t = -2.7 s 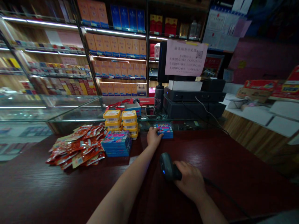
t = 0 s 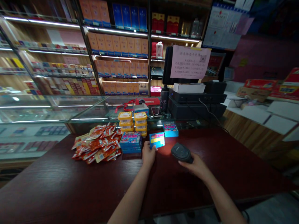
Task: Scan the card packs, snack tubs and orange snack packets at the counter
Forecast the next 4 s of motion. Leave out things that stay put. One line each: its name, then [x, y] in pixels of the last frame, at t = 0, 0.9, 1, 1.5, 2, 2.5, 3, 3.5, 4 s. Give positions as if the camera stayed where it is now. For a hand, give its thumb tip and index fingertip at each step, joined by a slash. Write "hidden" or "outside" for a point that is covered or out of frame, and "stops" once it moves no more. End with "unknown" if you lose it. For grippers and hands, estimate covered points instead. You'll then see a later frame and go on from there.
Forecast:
black barcode scanner: [181, 153] [182, 158] [181, 160] stops
blue card pack: [157, 140] [156, 139] [156, 138] [168, 126] [170, 126] stops
blue card pack: [130, 138] [130, 138] [130, 138] [130, 138] [130, 138] [130, 138] [130, 138] [139, 142] [156, 141]
left hand: [155, 145]/[153, 144] [156, 144]/[151, 143] [155, 144]/[151, 143] [165, 132]/[166, 130] [169, 132]/[165, 127] [167, 131]/[167, 129] [144, 145]/[144, 136] [134, 151]/[140, 147] [154, 143]/[150, 142]
right hand: [179, 161]/[179, 154] [184, 167]/[184, 161] [187, 168]/[184, 161] [189, 168]/[184, 159] [188, 169]/[184, 159] [189, 168]/[184, 159] [189, 169]/[185, 160] [189, 170]/[185, 160] [188, 169]/[184, 157]

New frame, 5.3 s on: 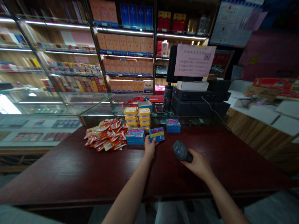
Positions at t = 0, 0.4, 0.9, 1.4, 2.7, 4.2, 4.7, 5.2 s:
blue card pack: [157, 134] [157, 135] [175, 120] stops
blue card pack: [135, 133] [135, 133] [135, 133] [135, 133] [139, 136] [157, 135] [157, 134] [161, 130]
left hand: [156, 137]/[153, 137] [157, 137]/[153, 136] [172, 122]/[174, 121] [166, 125]/[166, 123] [139, 144]/[142, 140] [158, 138]/[155, 135] [157, 137]/[154, 134] [160, 133]/[158, 128]
right hand: [182, 160]/[183, 154] [187, 162]/[184, 154] [187, 161]/[183, 154] [188, 162]/[183, 154] [188, 163]/[184, 155] [181, 160]/[181, 152] [186, 163]/[185, 158] [188, 163]/[184, 155]

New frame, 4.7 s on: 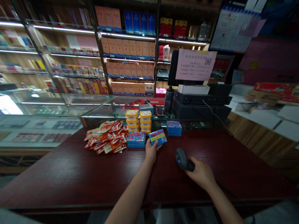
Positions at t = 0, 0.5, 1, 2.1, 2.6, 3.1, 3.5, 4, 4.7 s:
blue card pack: [158, 138] [162, 133] [177, 123] stops
blue card pack: [136, 137] [136, 137] [136, 137] [136, 137] [136, 137] [148, 140] [161, 137] [158, 138] [159, 139]
left hand: [158, 140]/[155, 137] [162, 136]/[159, 131] [175, 128]/[178, 127] [165, 133]/[167, 131] [145, 146]/[142, 138] [146, 146]/[150, 142] [161, 140]/[157, 139] [158, 142]/[154, 142] [158, 142]/[154, 141]

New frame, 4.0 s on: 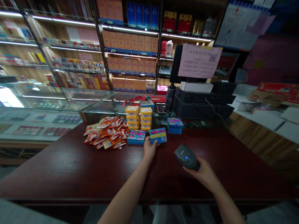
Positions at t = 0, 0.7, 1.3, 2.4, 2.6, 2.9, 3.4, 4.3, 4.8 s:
blue card pack: [158, 136] [159, 136] [160, 125] [176, 119] stops
blue card pack: [136, 135] [136, 135] [136, 135] [136, 135] [136, 135] [136, 135] [143, 136] [154, 136] [154, 136]
left hand: [158, 139]/[153, 139] [158, 139]/[154, 138] [159, 131]/[159, 127] [171, 122]/[172, 122] [169, 125]/[171, 124] [158, 138]/[159, 135] [145, 143]/[147, 139] [153, 139]/[148, 139] [153, 140]/[149, 139]
right hand: [184, 166]/[185, 159] [185, 165]/[185, 158] [188, 165]/[185, 156] [189, 167]/[184, 157] [189, 167]/[184, 157] [189, 166]/[185, 157] [189, 166]/[185, 158] [179, 166]/[181, 159] [178, 170]/[178, 164]

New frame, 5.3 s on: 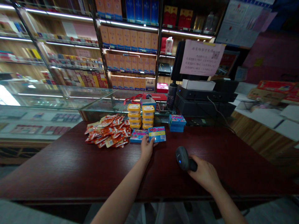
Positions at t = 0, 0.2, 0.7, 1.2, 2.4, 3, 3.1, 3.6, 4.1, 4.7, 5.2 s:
blue card pack: [157, 134] [156, 134] [168, 113] [181, 117] [178, 117] stops
blue card pack: [138, 134] [138, 134] [138, 134] [138, 134] [138, 134] [140, 135] [143, 133] [153, 133] [153, 135] [153, 134] [155, 131]
left hand: [155, 137]/[151, 136] [155, 137]/[150, 136] [166, 119]/[166, 116] [181, 124]/[181, 121] [156, 140]/[155, 135] [145, 139]/[148, 135] [145, 136]/[146, 133] [149, 135]/[147, 136] [150, 137]/[147, 137] [149, 136]/[146, 136] [156, 136]/[149, 131]
right hand: [191, 167]/[188, 158] [191, 164]/[187, 156] [191, 166]/[186, 155] [191, 166]/[187, 155] [192, 166]/[187, 156] [192, 166]/[188, 157] [192, 166]/[188, 157] [190, 164]/[188, 156] [180, 169]/[180, 160] [187, 170]/[186, 162] [192, 167]/[188, 157]

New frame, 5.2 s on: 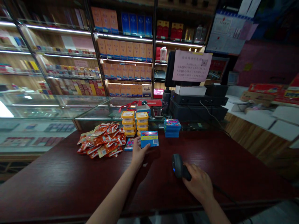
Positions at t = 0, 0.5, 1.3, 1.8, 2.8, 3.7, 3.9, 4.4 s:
black barcode scanner: [179, 167] [179, 167] [179, 167] [180, 168] [181, 168] [170, 168] [171, 168] [176, 170]
blue card pack: [149, 139] [176, 118] [173, 120] stops
blue card pack: [130, 144] [130, 144] [130, 144] [130, 144] [144, 140] stops
left hand: [150, 143]/[143, 138] [173, 121]/[175, 120] [170, 124]/[168, 123] [156, 143]/[156, 139] [137, 140]/[142, 139] [144, 146]/[141, 141] [144, 146]/[141, 141] [146, 148]/[142, 142]
right hand: [188, 174]/[183, 164] [187, 175]/[182, 164] [187, 175]/[183, 163] [187, 174]/[183, 164] [188, 175]/[184, 165] [167, 178]/[168, 167] [167, 179]/[167, 168] [182, 178]/[179, 168]

